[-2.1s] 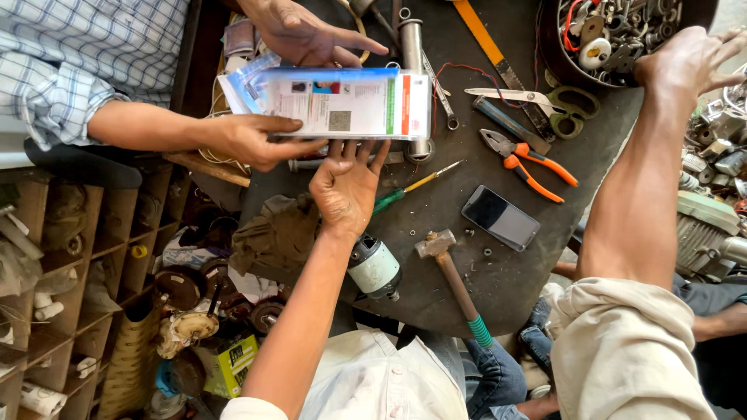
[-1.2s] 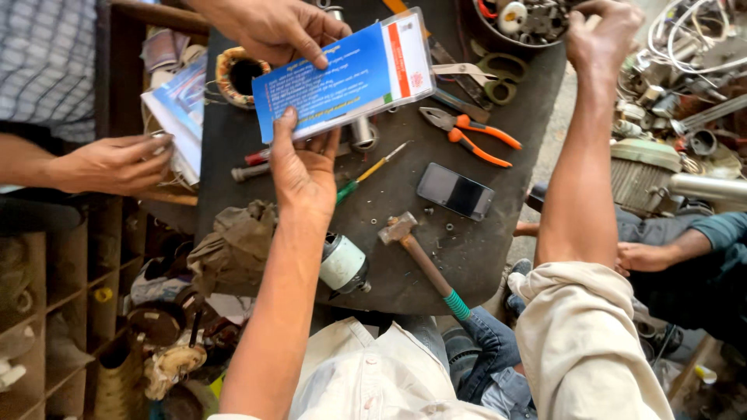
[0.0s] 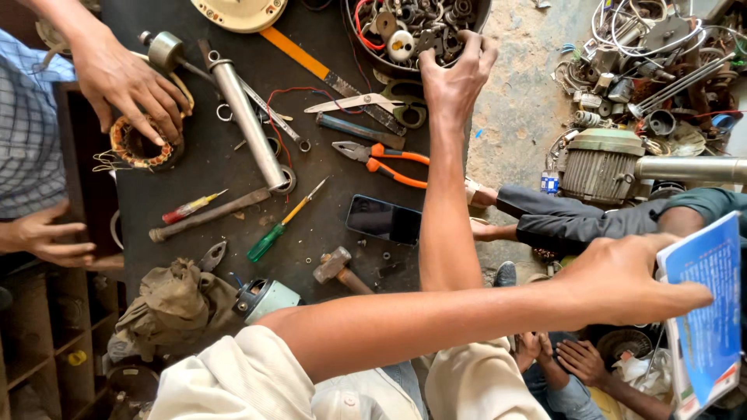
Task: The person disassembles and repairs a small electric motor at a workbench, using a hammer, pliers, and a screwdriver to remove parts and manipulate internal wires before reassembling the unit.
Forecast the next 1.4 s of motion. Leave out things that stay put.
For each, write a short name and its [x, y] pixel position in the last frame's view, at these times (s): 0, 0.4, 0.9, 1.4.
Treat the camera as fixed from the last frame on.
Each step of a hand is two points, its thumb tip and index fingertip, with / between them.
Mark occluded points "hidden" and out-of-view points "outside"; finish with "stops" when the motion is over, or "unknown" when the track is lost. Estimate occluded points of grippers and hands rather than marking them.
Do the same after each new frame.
blue booklet in plastic sleeve: [706, 313] [704, 294] [644, 307] [644, 307]
left hand: [701, 299]/[685, 272] [702, 293]/[686, 275] [529, 256]/[540, 235] [267, 297]/[269, 280]
right hand: [436, 55]/[462, 35] [475, 38]/[475, 33] [471, 44]/[474, 41] [359, 227]/[368, 221]

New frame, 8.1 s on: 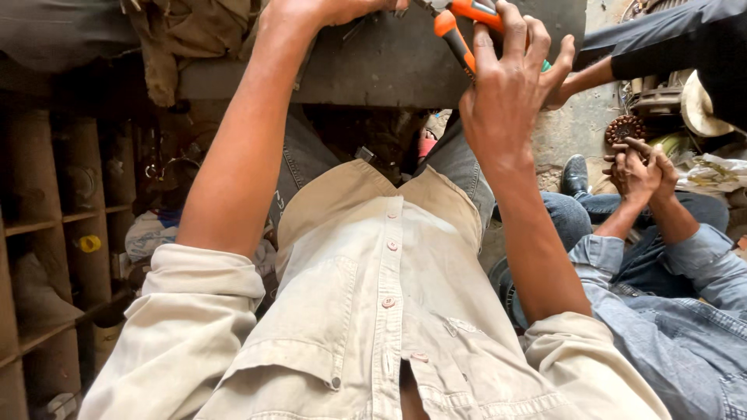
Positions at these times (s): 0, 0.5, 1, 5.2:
orange-handled pliers: [455, 20] [458, 21] [455, 32] [476, 14]
right hand: [491, 84]/[483, 33] [491, 82]/[476, 42] [488, 77]/[464, 72] [529, 42]/[505, 4]

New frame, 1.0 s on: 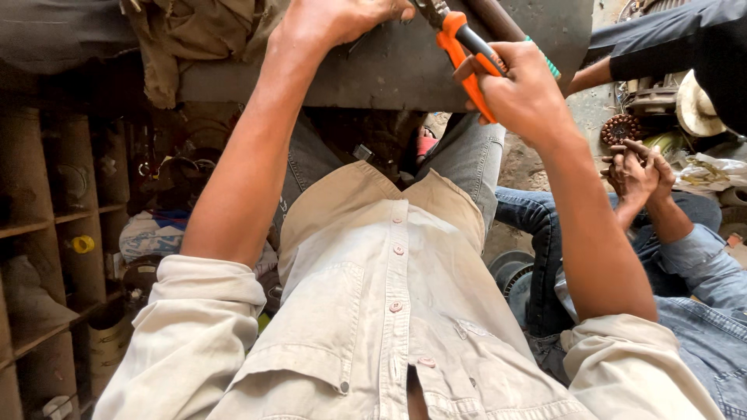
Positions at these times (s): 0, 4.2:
orange-handled pliers: [455, 37] [477, 19]
right hand: [488, 82]/[465, 77] [530, 47]/[506, 9]

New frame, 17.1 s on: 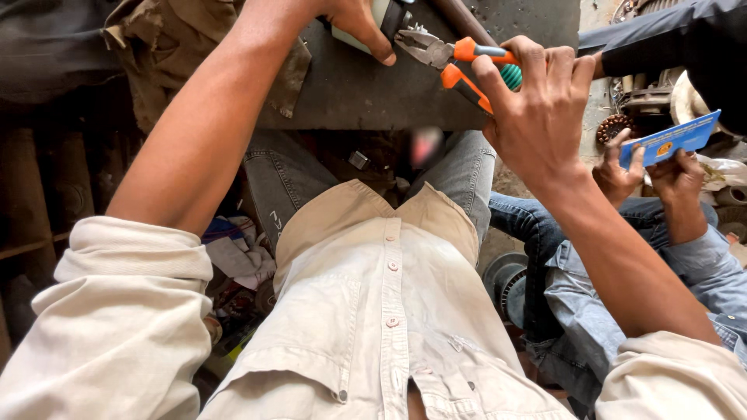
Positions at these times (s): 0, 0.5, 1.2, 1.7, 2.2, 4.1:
orange-handled pliers: [460, 63] [459, 66] [470, 95] [430, 47] [428, 35] [428, 35]
small pale green electric motor: hidden hidden [369, 12] [321, 8] [307, 5] [319, 17]
right hand: [501, 109]/[489, 74] [504, 118]/[499, 89] [497, 150]/[485, 111] [427, 77]/[443, 56] [396, 89]/[387, 71] outside

